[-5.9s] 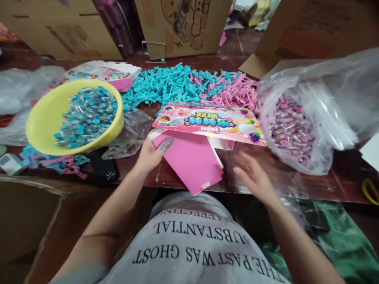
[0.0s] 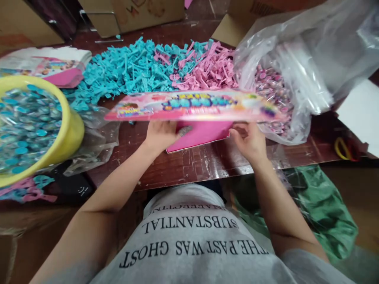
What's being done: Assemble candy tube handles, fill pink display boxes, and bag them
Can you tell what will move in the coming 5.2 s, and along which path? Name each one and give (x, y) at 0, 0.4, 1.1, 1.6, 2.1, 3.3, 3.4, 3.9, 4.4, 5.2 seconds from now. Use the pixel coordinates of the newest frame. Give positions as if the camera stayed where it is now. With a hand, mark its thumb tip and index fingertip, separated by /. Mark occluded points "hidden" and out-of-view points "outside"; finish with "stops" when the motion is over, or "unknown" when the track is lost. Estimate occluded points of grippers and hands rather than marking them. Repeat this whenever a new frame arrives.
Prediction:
pink display box with lid: (198, 122) (191, 96) (190, 98) (187, 86) (188, 80) (193, 76) (201, 75) (197, 87) stops
blue-capped candy tube: hidden (133, 118) (133, 118) (133, 118) (133, 118) (133, 118) (133, 118) (127, 108) (145, 137) (141, 125)
left hand: (193, 128)/(181, 110) (194, 123)/(178, 109) (177, 116)/(175, 120) (187, 128)/(185, 116) (186, 110)/(178, 99) (194, 121)/(189, 107) (196, 118)/(193, 106) (111, 117)/(119, 117) (124, 110)/(136, 103) (133, 135)/(138, 127)
right hand: (233, 129)/(237, 121) (196, 110)/(200, 104) (194, 110)/(199, 111) (190, 107)/(193, 107) (193, 100)/(196, 99) (198, 106)/(200, 102) (196, 103)/(197, 97) (125, 101)/(120, 102) (143, 132)/(142, 133) (137, 124)/(129, 124)

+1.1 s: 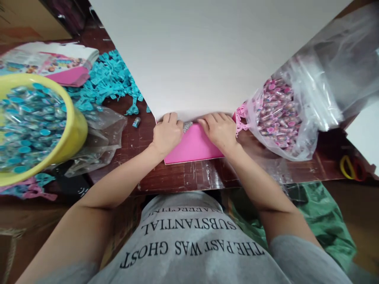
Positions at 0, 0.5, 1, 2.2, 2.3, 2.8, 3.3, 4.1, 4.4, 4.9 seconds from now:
pink display box with lid: (195, 106) (192, 94) (194, 87) (199, 84) (207, 84) (203, 96) stops
blue-capped candy tube: (136, 122) (136, 122) (136, 122) (136, 122) (136, 122) (131, 111) (147, 141) (144, 131) (143, 138) (105, 153)
blue plastic toy handle: hidden hidden hidden hidden hidden hidden hidden (134, 137) (131, 139) (96, 161)
left hand: (181, 123)/(178, 127) (190, 135)/(189, 122) (190, 117)/(183, 105) (197, 128)/(193, 114) (199, 126)/(197, 113) (114, 122)/(122, 121) (127, 113)/(140, 107) (135, 141)/(141, 133) (129, 142)/(135, 136) (95, 162)/(102, 157)
right hand: (199, 118)/(203, 119) (194, 114)/(197, 114) (198, 107)/(201, 106) (203, 114)/(205, 109) (201, 111)/(202, 104) (129, 104)/(123, 105) (145, 136)/(144, 138) (140, 131)/(132, 131) (130, 131)/(141, 140) (63, 135)/(75, 135)

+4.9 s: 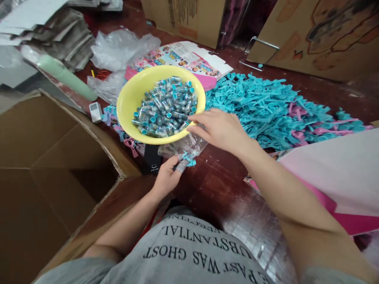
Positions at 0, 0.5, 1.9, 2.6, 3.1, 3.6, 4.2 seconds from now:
pink display box with lid: (329, 189) (329, 189) (329, 189) (349, 172) (347, 174) (351, 173) (352, 177)
blue-capped candy tube: (192, 153) (191, 153) (276, 199) (295, 162) (299, 167) (293, 164) (304, 164)
blue plastic toy handle: (189, 160) (187, 162) (259, 188) (280, 161) (284, 165) (278, 164) (287, 162)
blue-capped candy tube: hidden hidden (282, 203) (298, 165) (303, 170) (296, 167) (305, 168)
left hand: (189, 162)/(193, 159) (195, 165)/(192, 162) (274, 194)/(261, 197) (268, 202)/(283, 200) (271, 208)/(283, 204) stops
right hand: (193, 133)/(193, 133) (188, 126)/(178, 121) (277, 210)/(273, 188) (294, 162)/(293, 160) (297, 170)/(290, 163) (291, 168)/(286, 162) (290, 166)/(298, 146)

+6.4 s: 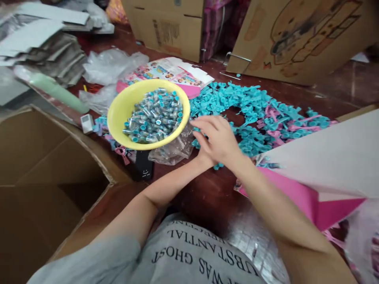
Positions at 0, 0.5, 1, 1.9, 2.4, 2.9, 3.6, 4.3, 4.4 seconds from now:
blue plastic toy handle: hidden (191, 153) (220, 175) (202, 170) (179, 166) (188, 159) (206, 166) (289, 180) (278, 174)
blue-capped candy tube: hidden (181, 104) (240, 177) (209, 171) (184, 159) (191, 152) (215, 159) (317, 192) (300, 182)
blue-capped candy tube: hidden hidden hidden hidden hidden hidden (219, 171) (318, 196) (300, 186)
left hand: (223, 146)/(227, 142) (190, 162)/(193, 158) (209, 175)/(221, 171) (196, 171)/(201, 172) (186, 172)/(184, 164) (195, 166)/(189, 163) (213, 173)/(210, 170) (240, 196)/(241, 178) (243, 197)/(248, 190)
right hand: (196, 131)/(189, 121) (185, 110)/(182, 106) (238, 182)/(240, 171) (210, 173)/(207, 173) (162, 117)/(168, 122) (162, 122)/(166, 123) (217, 175)/(216, 170) (285, 186)/(283, 174) (281, 181)/(280, 172)

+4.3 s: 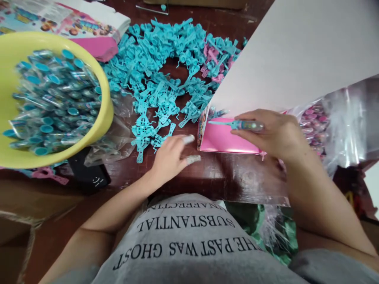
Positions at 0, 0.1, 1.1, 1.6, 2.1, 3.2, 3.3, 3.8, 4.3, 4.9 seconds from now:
pink display box with lid: (252, 104) (252, 104) (241, 106) (244, 115) stops
yellow bowl of candy tubes: (49, 100) (49, 100) (49, 100) (49, 100) (49, 100) (49, 100) (49, 100) (49, 100) (89, 80) (82, 72)
blue plastic toy handle: (230, 124) (222, 122) (209, 123) stops
blue-capped candy tube: (251, 125) (240, 122) (216, 113) (221, 115) stops
blue-capped candy tube: (252, 128) (240, 125) (217, 122) (222, 122) stops
blue plastic toy handle: hidden hidden hidden hidden hidden (151, 150) (152, 149) (120, 158) (130, 156) (143, 153)
blue-capped candy tube: hidden hidden hidden hidden hidden (154, 148) (154, 147) (120, 147) (130, 144) (142, 140)
left hand: (200, 157)/(196, 140) (203, 156)/(206, 147) (194, 157)/(199, 152) (177, 139)/(182, 133) (168, 133)/(169, 124) (146, 154)/(154, 159) (145, 155)/(154, 159) (122, 156)/(127, 150) (128, 139)/(129, 137) (141, 152)/(143, 150)
right hand: (228, 131)/(225, 120) (225, 128)/(224, 119) (210, 131)/(213, 113) (95, 122)/(86, 107) (64, 94)/(66, 93) (162, 149)/(151, 150) (161, 150)/(151, 150) (106, 134)/(90, 120) (143, 115)/(142, 111) (127, 70)/(114, 69)

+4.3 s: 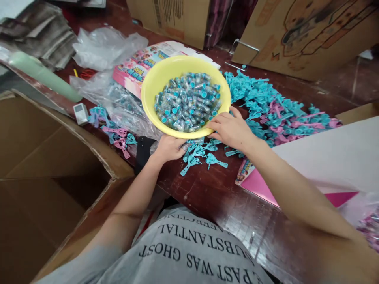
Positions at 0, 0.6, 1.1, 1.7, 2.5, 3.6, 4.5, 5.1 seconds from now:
pink display box with lid: (314, 167) (314, 167) (314, 167) (314, 167) (333, 172) (315, 175) stops
blue plastic toy handle: (190, 159) (202, 162) (212, 160) (226, 177) (271, 173) hidden (269, 168) (269, 168)
blue-capped candy tube: (195, 150) (206, 152) (216, 150) (236, 175) (281, 175) hidden (279, 168) (279, 168)
blue-capped candy tube: hidden (215, 91) (224, 163) (236, 184) (283, 179) hidden (280, 175) (280, 175)
blue plastic toy handle: hidden hidden hidden hidden hidden (219, 161) (213, 159) (194, 159)
blue-capped candy tube: hidden hidden hidden hidden hidden hidden (226, 157) (203, 159)
left hand: (186, 145)/(185, 143) (202, 161)/(197, 159) (219, 167)/(210, 162) (225, 185)/(221, 180) (281, 157)/(277, 142) (219, 165)/(223, 162) (209, 162)/(214, 157) (186, 160)/(194, 156)
right hand: (209, 133)/(208, 130) (216, 100)/(205, 96) (228, 167)/(222, 162) (241, 182)/(236, 184) (275, 179)/(270, 176) (236, 151)/(235, 139) (225, 161)/(220, 155) (198, 148)/(204, 162)

